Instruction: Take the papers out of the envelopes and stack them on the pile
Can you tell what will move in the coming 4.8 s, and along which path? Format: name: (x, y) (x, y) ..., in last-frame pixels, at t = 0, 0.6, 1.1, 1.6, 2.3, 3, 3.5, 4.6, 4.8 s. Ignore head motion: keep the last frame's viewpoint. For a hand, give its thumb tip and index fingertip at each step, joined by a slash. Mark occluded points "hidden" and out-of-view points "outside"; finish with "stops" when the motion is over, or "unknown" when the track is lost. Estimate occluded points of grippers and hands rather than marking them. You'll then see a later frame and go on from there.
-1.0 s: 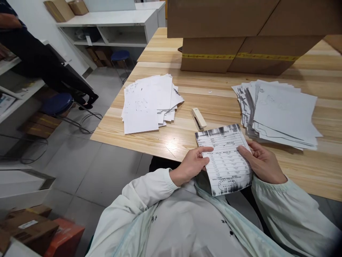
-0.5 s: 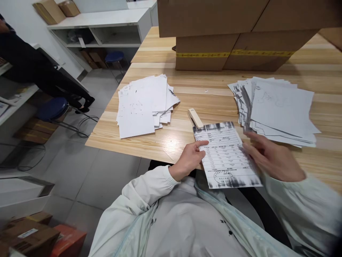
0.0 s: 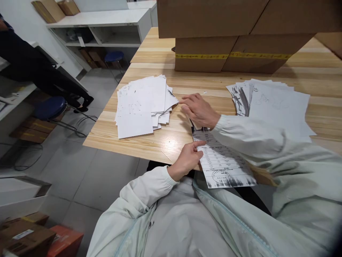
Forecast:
printed table sheets with black edges: (224, 161) (197, 168) (263, 111) (255, 115) stops
white sheet with small diagram: (134, 112) (134, 112) (134, 112) (133, 114) (147, 116) (175, 153) (179, 163) (176, 150) (191, 157)
white sheet with faint handwriting: (156, 94) (156, 94) (156, 94) (156, 94) (156, 94) (156, 94) (145, 92) (148, 99) (161, 131)
left hand: (202, 155)/(206, 143) (184, 164)/(190, 153) (175, 163)/(180, 150) (143, 134)/(141, 123) (144, 141)/(152, 136) (167, 136)/(170, 141) (157, 110)/(158, 107) (152, 111)/(155, 114) (177, 162)/(181, 167)
right hand: (182, 106)/(178, 105) (216, 114)/(213, 104) (257, 133)/(253, 131) unknown

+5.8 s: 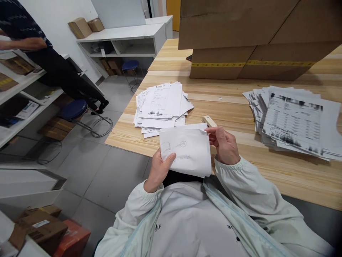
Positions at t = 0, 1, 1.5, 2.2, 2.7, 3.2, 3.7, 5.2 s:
white sheet with small diagram: (187, 126) (185, 127) (177, 143) (164, 144) (163, 110) hidden hidden hidden
white sheet with faint handwriting: (185, 151) (188, 155) (263, 147) (194, 144) (195, 127) (190, 131) (197, 127) (251, 167)
left hand: (176, 152)/(174, 145) (169, 147)/(175, 143) (161, 143)/(166, 138) (168, 141)/(177, 138) (169, 132)/(178, 126) (181, 135)/(178, 129) (181, 126)/(182, 127) (229, 172)/(231, 158)
right hand: (213, 129)/(203, 132) (203, 146)/(199, 145) (245, 134)/(234, 140) (214, 127)/(218, 141) (202, 122)/(207, 120) (195, 131)/(200, 123) (207, 128)/(207, 133) (239, 126)/(240, 125)

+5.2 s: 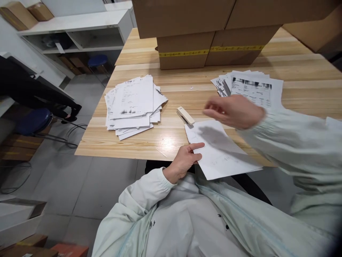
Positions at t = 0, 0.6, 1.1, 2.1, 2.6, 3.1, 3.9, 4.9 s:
white sheet with faint handwriting: (219, 149) (202, 152) (201, 151) (286, 69) (258, 100) (253, 99) stops
printed form with black smudged edges: (131, 97) (131, 97) (131, 97) (131, 97) (131, 97) (131, 97) (140, 96) (156, 132)
cream stapler: (185, 116) (177, 117) (176, 116) stops
left hand: (203, 158)/(205, 145) (185, 154)/(191, 142) (183, 153)/(189, 140) (224, 111)/(216, 94) (261, 99)/(238, 95) (154, 111)/(154, 104) (132, 105)/(133, 109) (121, 136)/(122, 128)
right hand: (206, 113)/(208, 112) (171, 105)/(175, 106) (161, 104)/(161, 102) (293, 85)/(285, 88) (307, 101)/(276, 97) (243, 123)/(248, 104) (155, 142)/(147, 140) (161, 131)/(163, 129)

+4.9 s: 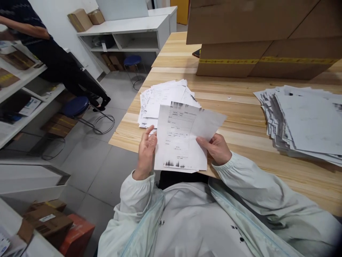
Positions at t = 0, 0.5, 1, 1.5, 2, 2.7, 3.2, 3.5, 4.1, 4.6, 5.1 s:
printed form with black smudged edges: (184, 137) (295, 112) (231, 114) (188, 145) (186, 156) (200, 138) (201, 140) (226, 158) (245, 174) (245, 168) (241, 178)
white sheet with short notes: (162, 118) (176, 139) (177, 140) hidden hidden hidden hidden hidden hidden hidden hidden
left hand: (157, 136)/(156, 128) (161, 135)/(164, 133) (161, 135)/(164, 133) (167, 140)/(173, 137) (167, 149)/(173, 148) (169, 144)/(174, 135) (181, 148)/(183, 143) (206, 166)/(197, 145) (228, 171)/(233, 164) (223, 166)/(230, 157) (222, 164)/(227, 156)
right hand: (196, 139)/(195, 136) (261, 109)/(247, 123) (230, 120)/(229, 132) (200, 139)/(209, 150) (203, 142)/(195, 137) (208, 144)/(204, 141) (213, 146)/(208, 140) (250, 148)/(247, 156) (250, 151)/(254, 162) (261, 137)/(263, 137) (196, 113)/(193, 108)

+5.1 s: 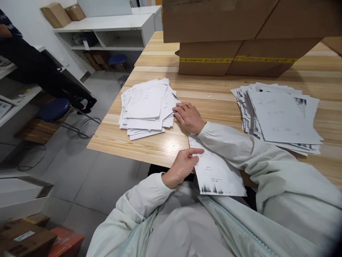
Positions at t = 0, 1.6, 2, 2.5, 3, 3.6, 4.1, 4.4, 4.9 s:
printed form with black smudged edges: (216, 171) (265, 109) stops
handwritten sheet with table on reverse: (144, 101) (145, 99) (149, 99) (177, 147) (171, 148) (170, 147) (169, 155) (171, 155) (173, 159)
white sheet with dark smudges: hidden hidden hidden (188, 111) (171, 113) (170, 113) (169, 133) (170, 123) (168, 125)
printed sheet with oval stamp: hidden hidden hidden hidden hidden hidden (173, 125) (151, 173) (158, 184)
left hand: (200, 160)/(205, 151) (149, 121)/(146, 107) (141, 113)/(144, 113) (159, 161)/(159, 146) (154, 142)/(143, 130) (153, 143)/(142, 139) (150, 145)/(141, 140) (140, 145)/(138, 138) (143, 150)/(152, 149)

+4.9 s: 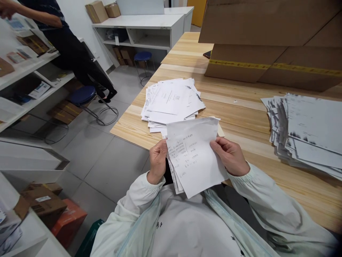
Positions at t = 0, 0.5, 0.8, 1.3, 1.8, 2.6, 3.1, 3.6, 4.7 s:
handwritten sheet with table on reverse: (197, 157) (187, 162) (186, 166) (186, 175) (211, 191) (216, 139) (257, 153) (219, 143) (212, 142)
white sheet with dark smudges: (190, 124) (177, 130) (169, 134) (122, 111) (177, 99) stops
printed sheet with oval stamp: (175, 178) (184, 145) (189, 128) (179, 144) (189, 147) (172, 149) (182, 150) (183, 150) hidden
right hand: (210, 142)/(210, 148) (201, 155)/(201, 156) (199, 164)/(198, 167) (197, 165)/(193, 165) (213, 166)/(207, 165) (220, 140)/(219, 151) (232, 140)/(226, 154) (219, 142)/(214, 154) (209, 149)/(208, 143)

